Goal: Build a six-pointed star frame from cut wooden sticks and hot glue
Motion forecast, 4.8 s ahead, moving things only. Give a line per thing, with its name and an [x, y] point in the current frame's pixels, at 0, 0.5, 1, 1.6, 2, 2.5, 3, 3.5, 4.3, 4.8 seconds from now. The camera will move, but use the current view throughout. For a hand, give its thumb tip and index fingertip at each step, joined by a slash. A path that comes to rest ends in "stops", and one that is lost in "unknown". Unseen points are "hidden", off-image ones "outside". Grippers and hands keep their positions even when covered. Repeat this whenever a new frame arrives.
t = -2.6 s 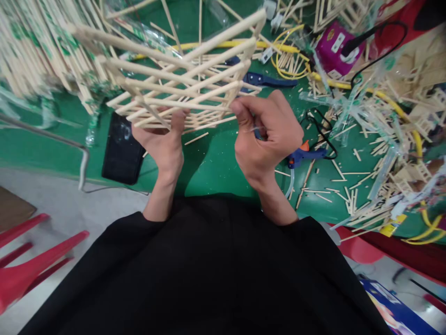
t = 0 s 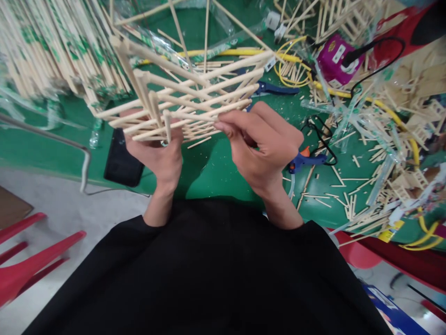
layered six-pointed wooden stick star frame: [187, 95] [196, 90] [206, 72] [215, 76] [221, 82] [224, 83] [226, 84] [222, 80] [220, 80] [203, 69]
left hand: [173, 124]/[128, 111] [186, 129]/[146, 116] [210, 130]/[174, 114] [214, 141]/[175, 117] [210, 148]/[172, 118] [211, 149]/[179, 121] [214, 154]/[178, 119] [213, 151]/[179, 119] [217, 138]/[188, 120] [202, 127]/[174, 119]
right hand: [222, 116]/[210, 124] [228, 116]/[215, 119] [252, 115]/[246, 116] [193, 101]/[193, 107] [197, 105]/[198, 127] [188, 110]/[202, 131] [199, 110]/[201, 129] [199, 116]/[205, 132] [235, 148]/[232, 150] [251, 132]/[248, 139]

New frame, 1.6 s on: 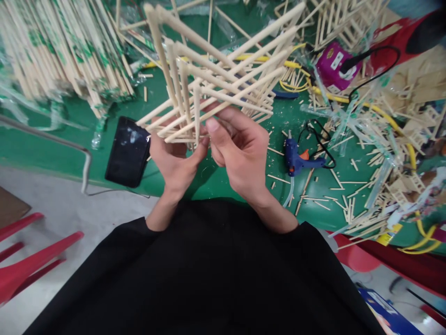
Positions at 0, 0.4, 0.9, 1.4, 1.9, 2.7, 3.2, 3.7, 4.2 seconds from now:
layered six-pointed wooden stick star frame: [217, 82] [223, 87] [226, 88] [228, 90] [224, 86] [222, 85] [206, 75] [180, 65] [175, 62]
left hand: [215, 144]/[177, 120] [211, 151]/[174, 121] [212, 151]/[181, 123] [215, 156]/[180, 122] [214, 153]/[181, 122] [218, 141]/[191, 123] [204, 130]/[176, 122] [180, 124]/[159, 117] [181, 119]/[162, 116]
right hand: [197, 107]/[196, 111] [200, 109]/[200, 130] [191, 114]/[204, 134] [202, 114]/[203, 132] [201, 120]/[206, 135] [237, 152]/[234, 154] [251, 136]/[249, 143] [226, 137]/[228, 144] [274, 140]/[268, 163]

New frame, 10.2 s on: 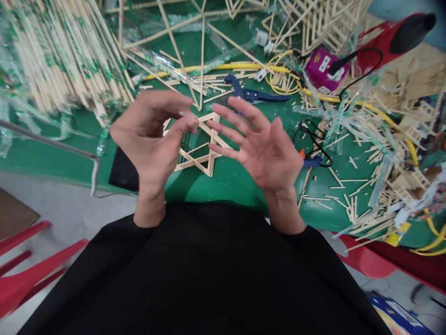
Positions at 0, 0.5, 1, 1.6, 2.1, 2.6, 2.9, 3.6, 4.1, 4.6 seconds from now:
left hand: [202, 113]/[193, 102] [226, 144]/[227, 152] [202, 113]/[185, 126] [215, 131]/[220, 118] [206, 117]/[204, 130] [214, 134]/[206, 164] [226, 144]/[218, 153] [211, 158]/[215, 150] [206, 169]/[214, 153] [178, 130]/[165, 123]
right hand: [281, 104]/[231, 101] [293, 112]/[249, 83] [309, 118]/[267, 92] [314, 130]/[262, 83] [284, 158]/[250, 91] [211, 157]/[209, 146] [221, 148]/[220, 128] [201, 176]/[206, 161] [219, 169]/[219, 179] unknown

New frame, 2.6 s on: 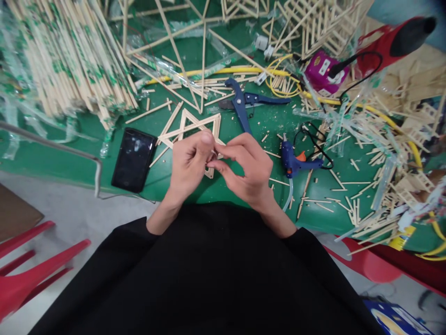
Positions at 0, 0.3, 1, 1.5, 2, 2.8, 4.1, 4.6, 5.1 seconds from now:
layered six-pointed wooden stick star frame: [199, 136] [199, 136] [199, 136] [199, 136] [199, 136] [194, 160] [198, 168] [202, 166] [198, 166]
left hand: [214, 137]/[206, 166] [225, 147]/[218, 155] [211, 160]/[215, 152] [206, 171]/[214, 155] [179, 132]/[167, 125] [191, 154]/[187, 132] [189, 138]/[185, 158] [190, 144]/[195, 153] [196, 147]/[205, 139]
right hand: [211, 159]/[208, 149] [221, 151]/[220, 131] [201, 178]/[206, 163] [219, 171]/[219, 181] unknown

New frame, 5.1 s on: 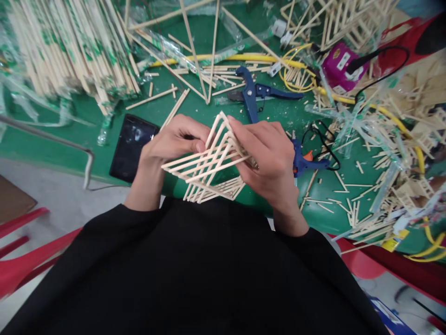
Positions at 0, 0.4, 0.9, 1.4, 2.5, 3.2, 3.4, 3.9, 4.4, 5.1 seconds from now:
layered six-pointed wooden stick star frame: [209, 161] [222, 153] [241, 148] [232, 165] [231, 172] [232, 172] [230, 174] [228, 173] [232, 172] [234, 179]
left hand: [208, 140]/[215, 132] [175, 112]/[176, 125] [161, 104]/[164, 111] [216, 161]/[219, 163] [216, 171]/[229, 164] [221, 173]/[222, 164] [217, 175]/[218, 179] [216, 176]/[219, 177] [218, 174]/[224, 159] [216, 185]/[226, 176]
right hand: [230, 144]/[219, 120] [245, 132]/[240, 109] [262, 125]/[255, 113] [241, 137]/[233, 122] [241, 141]/[226, 126] [238, 141]/[224, 127] [239, 143]/[221, 129] [240, 142]/[223, 129] [239, 142]/[224, 130] [230, 148]/[217, 137]

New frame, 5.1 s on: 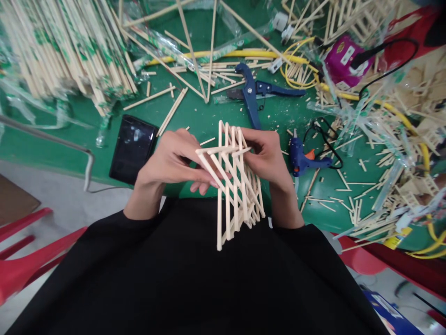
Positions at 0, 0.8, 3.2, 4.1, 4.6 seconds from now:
layered six-pointed wooden stick star frame: [235, 181] [236, 176] [230, 169] [232, 155] [229, 153]
left hand: [217, 188]/[226, 180] [224, 167]/[228, 158] unknown
right hand: [230, 149]/[217, 138] [222, 148]/[219, 149] [249, 138]/[233, 129] [254, 131]/[241, 121] [252, 128]/[240, 116]

